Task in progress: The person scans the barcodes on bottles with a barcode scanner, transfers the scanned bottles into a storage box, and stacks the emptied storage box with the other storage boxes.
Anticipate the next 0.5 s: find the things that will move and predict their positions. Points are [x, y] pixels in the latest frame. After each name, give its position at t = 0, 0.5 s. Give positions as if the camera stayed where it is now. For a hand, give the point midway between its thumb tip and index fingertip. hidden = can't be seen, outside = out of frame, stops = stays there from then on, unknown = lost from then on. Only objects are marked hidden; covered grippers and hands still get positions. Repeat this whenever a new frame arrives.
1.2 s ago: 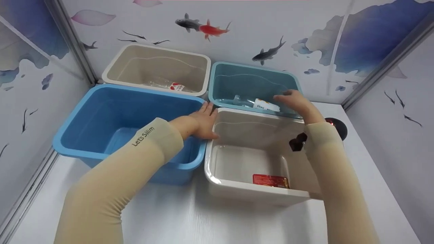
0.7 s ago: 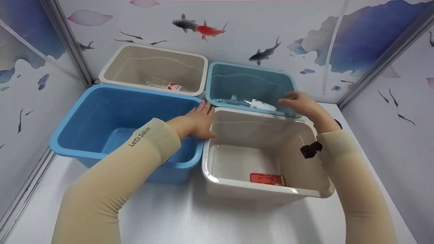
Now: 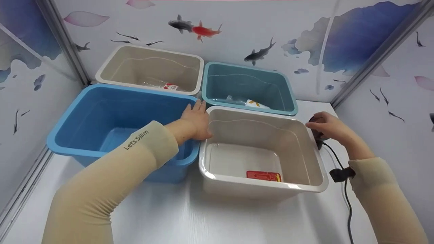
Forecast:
right hand: [311, 121] [305, 146]

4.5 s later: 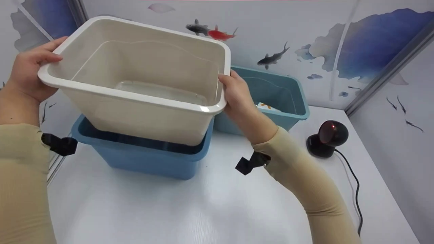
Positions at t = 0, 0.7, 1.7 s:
off-white plastic storage box: [141, 80] [143, 102] [149, 113]
left hand: [74, 48] [87, 78] [94, 98]
right hand: [224, 74] [213, 104] [213, 112]

